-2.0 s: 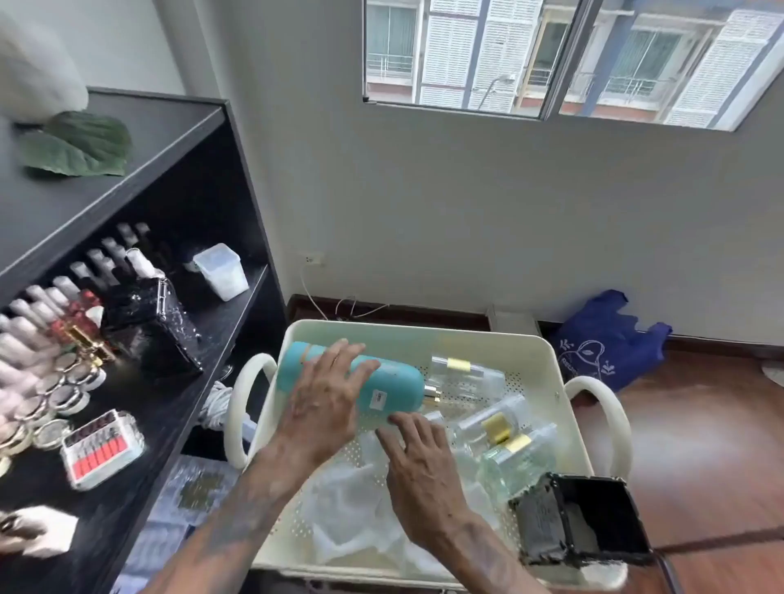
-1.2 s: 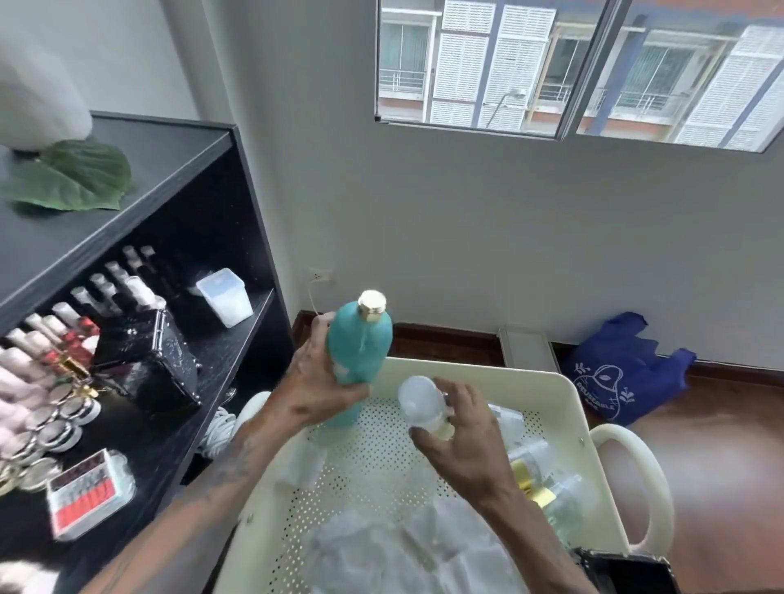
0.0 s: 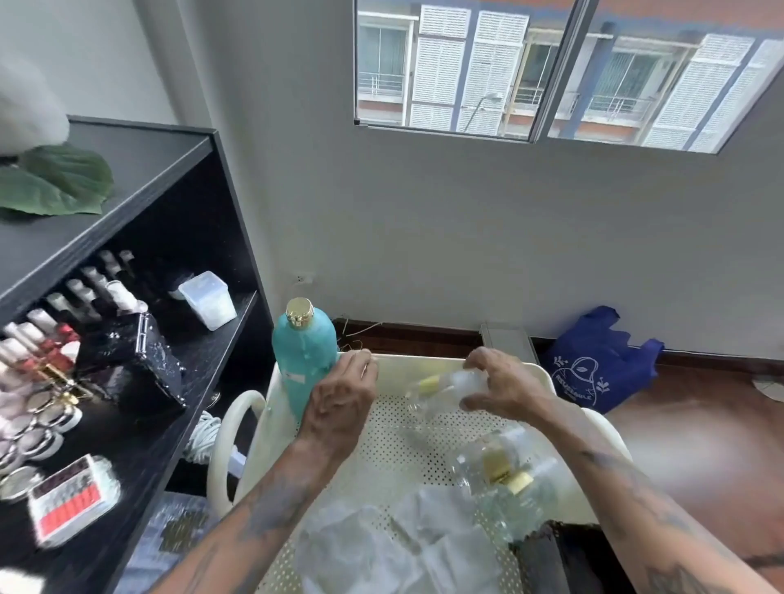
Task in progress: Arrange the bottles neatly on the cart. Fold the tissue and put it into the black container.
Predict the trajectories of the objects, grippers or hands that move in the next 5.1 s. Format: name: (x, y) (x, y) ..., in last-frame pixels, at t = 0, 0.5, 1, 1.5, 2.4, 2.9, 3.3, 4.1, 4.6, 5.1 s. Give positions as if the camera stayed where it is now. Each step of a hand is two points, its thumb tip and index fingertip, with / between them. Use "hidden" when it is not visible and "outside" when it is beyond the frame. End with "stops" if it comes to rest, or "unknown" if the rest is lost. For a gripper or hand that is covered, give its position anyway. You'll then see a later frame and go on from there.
small clear bottle with white cap: (443, 392) (401, 388) stops
small clear bottle with gold label: (492, 458) (492, 458) (512, 458) (487, 421) (460, 378) (451, 394) stops
small pale green bottle: (521, 494) (521, 494) (521, 494) (508, 481) (491, 393) stops
white tissue square: hidden hidden hidden hidden hidden (439, 560) (434, 567) (609, 514) (606, 555) hidden
left hand: (347, 403)/(363, 373) (356, 386)/(368, 364) (514, 452)/(508, 420) (509, 421)/(513, 366) (463, 407)/(473, 371) (394, 576)/(399, 559) (392, 573)/(396, 542) (357, 541)/(357, 538) (359, 546)/(368, 536) (371, 543)/(370, 535)
right hand: (460, 406)/(464, 367) (414, 398)/(408, 343) (564, 480)/(543, 462) (537, 488)/(518, 435) (507, 396)/(494, 335) (469, 548)/(469, 527) (458, 538)/(447, 509) (626, 515)/(648, 524) (632, 573)/(619, 572) (591, 572)/(595, 586)

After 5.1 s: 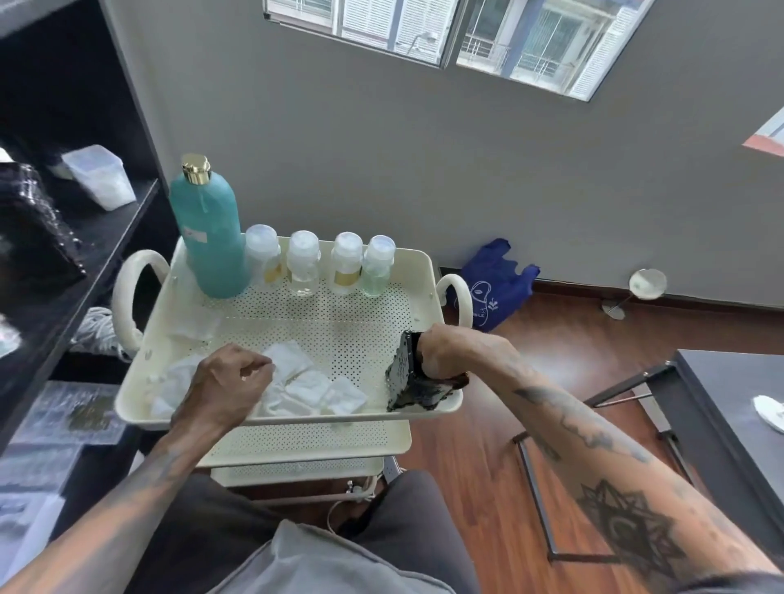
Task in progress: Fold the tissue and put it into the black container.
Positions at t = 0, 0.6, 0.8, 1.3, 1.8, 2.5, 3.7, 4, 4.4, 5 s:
white tissue square: (287, 361) (285, 363) (278, 358) (272, 314) (448, 326) hidden hidden hidden hidden hidden
white tissue square: (343, 397) (343, 397) (343, 397) (343, 397) (343, 397) (343, 397) (343, 397) (319, 382) (473, 271) hidden
left hand: (271, 365)/(270, 362) (267, 365)/(270, 361) (257, 363)/(260, 348) (268, 318)/(266, 305) (441, 328)/(439, 326) (429, 370)/(412, 380) (295, 374)/(294, 375) (289, 367)/(288, 373) (304, 391)/(286, 379) (310, 366)/(300, 379)
right hand: (429, 357)/(433, 370) (455, 371)/(439, 312) (440, 395)/(437, 325) (434, 387)/(441, 321) (433, 383)/(446, 321) (434, 390)/(445, 326) (345, 383)/(347, 365) (329, 368)/(330, 363) (479, 289)/(490, 300) (438, 348)/(439, 355)

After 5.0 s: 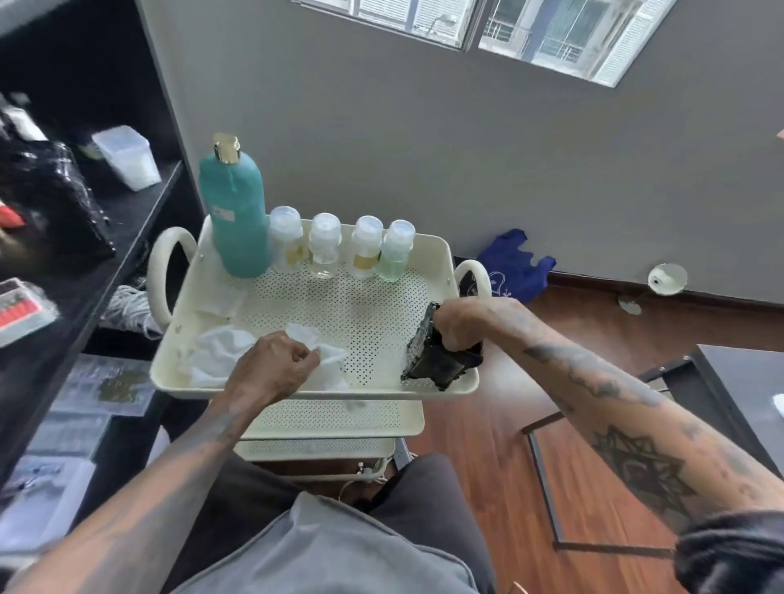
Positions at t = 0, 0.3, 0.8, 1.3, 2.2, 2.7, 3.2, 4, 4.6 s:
white tissue square: (303, 337) (303, 337) (313, 347) (305, 337) (317, 367) (310, 334) (471, 272) (440, 341) hidden
left hand: (320, 349)/(310, 361) (306, 363)/(311, 353) (300, 354)/(295, 349) (315, 340)/(294, 348) (308, 379)/(308, 370) (319, 339)/(306, 345) (452, 281)/(454, 279) (374, 295)/(389, 297) (294, 378)/(290, 383)
right hand: (447, 335)/(448, 342) (468, 321)/(435, 325) (452, 365)/(454, 310) (453, 365)/(456, 312) (452, 364)/(453, 312) (452, 364)/(452, 312) (450, 363)/(462, 305) (459, 366)/(473, 309) (334, 366)/(343, 345)

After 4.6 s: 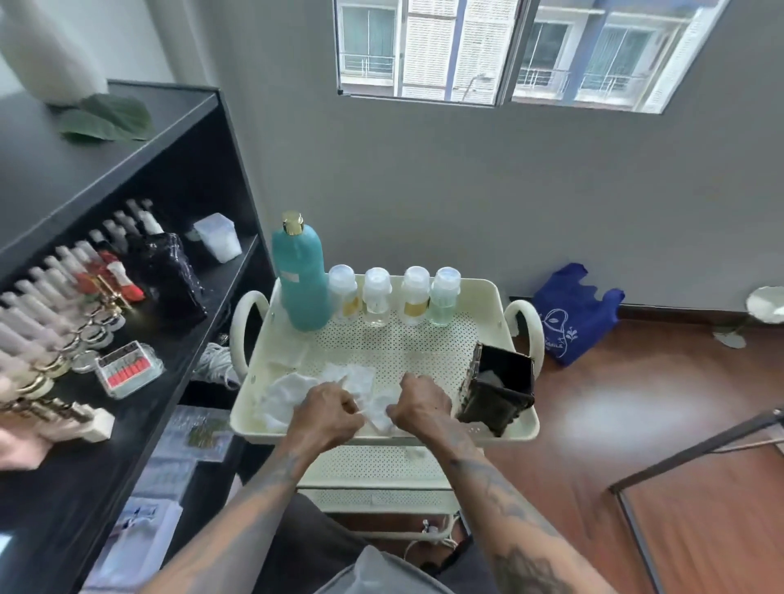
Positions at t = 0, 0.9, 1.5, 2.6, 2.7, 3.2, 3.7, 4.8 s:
white tissue square: (383, 410) (488, 328) hidden hidden hidden hidden hidden hidden
white tissue square: (349, 402) (355, 392) (354, 391) (513, 362) (513, 362) (510, 364) (495, 348) (488, 369)
left hand: (360, 417)/(356, 421) (355, 390)/(351, 396) (356, 390)/(351, 397) (501, 351)/(505, 343) (497, 350)/(504, 342) (519, 345)/(514, 344) (503, 328)/(492, 327) (487, 352)/(498, 352)
right hand: (396, 404)/(405, 383) (510, 333)/(509, 334) (522, 368)/(503, 344) (501, 394)/(506, 346) (504, 396)/(509, 346) (502, 395)/(507, 345) (504, 398)/(511, 338) (502, 399)/(507, 339)

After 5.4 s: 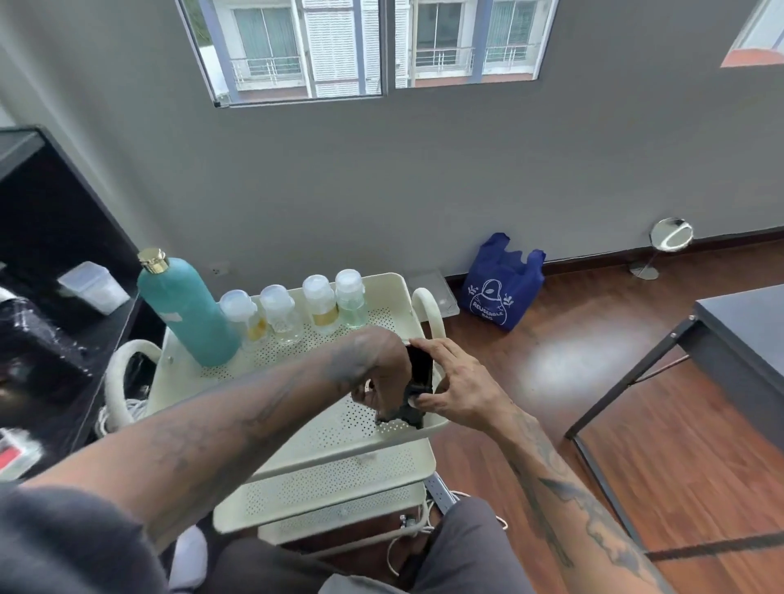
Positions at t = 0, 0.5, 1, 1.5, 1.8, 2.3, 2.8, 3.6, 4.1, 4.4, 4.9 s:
white tissue square: hidden (253, 399) (253, 399) (244, 386) (316, 321) hidden hidden hidden hidden hidden hidden
white tissue square: hidden hidden hidden hidden (203, 419) (203, 419) (205, 410) (286, 337) (282, 352) (394, 339) (410, 367)
left hand: (362, 390)/(364, 399) (224, 438)/(229, 430) (224, 439)/(222, 433) (203, 443)/(212, 434) (189, 443)/(198, 440) (206, 432)/(214, 433) (201, 431)/(199, 422) (263, 342)/(268, 338) (270, 346)/(270, 339) (379, 340)/(376, 338) (392, 357)/(401, 351)
right hand: (415, 399)/(410, 337) (415, 405)/(418, 334) (247, 404)/(229, 393) (235, 381)/(236, 378) (302, 331)/(316, 325) (405, 364)/(402, 366) (414, 371)/(409, 385) (399, 396)/(395, 336) (402, 395)/(401, 335) stops

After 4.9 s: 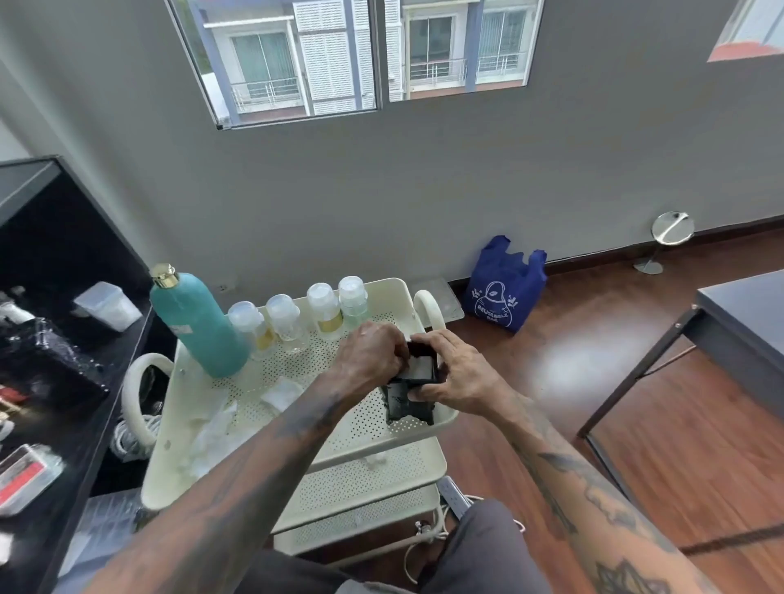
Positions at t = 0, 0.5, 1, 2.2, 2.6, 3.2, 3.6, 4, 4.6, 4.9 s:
white tissue square: (282, 393) (282, 393) (282, 393) (293, 397) (292, 390) (294, 361) (352, 308) hidden hidden hidden
white tissue square: hidden hidden (273, 452) (273, 452) (273, 452) (273, 452) (263, 448) (264, 425) (245, 410) (266, 429)
left hand: (400, 358)/(408, 352) (392, 380)/(396, 378) (261, 439)/(268, 430) (270, 451)/(264, 454) (270, 448)/(264, 451) (266, 449)/(261, 454) (261, 446)/(254, 455) (268, 423)/(262, 436) (224, 421)/(242, 404) (263, 416)/(261, 409)
right hand: (411, 394)/(409, 335) (414, 393)/(413, 336) (416, 397)/(415, 339) (290, 402)/(289, 396) (286, 382)/(288, 376) (281, 369)/(281, 355) (340, 308)/(336, 305) (415, 360)/(403, 368) (427, 355)/(409, 330) (425, 400)/(422, 329)

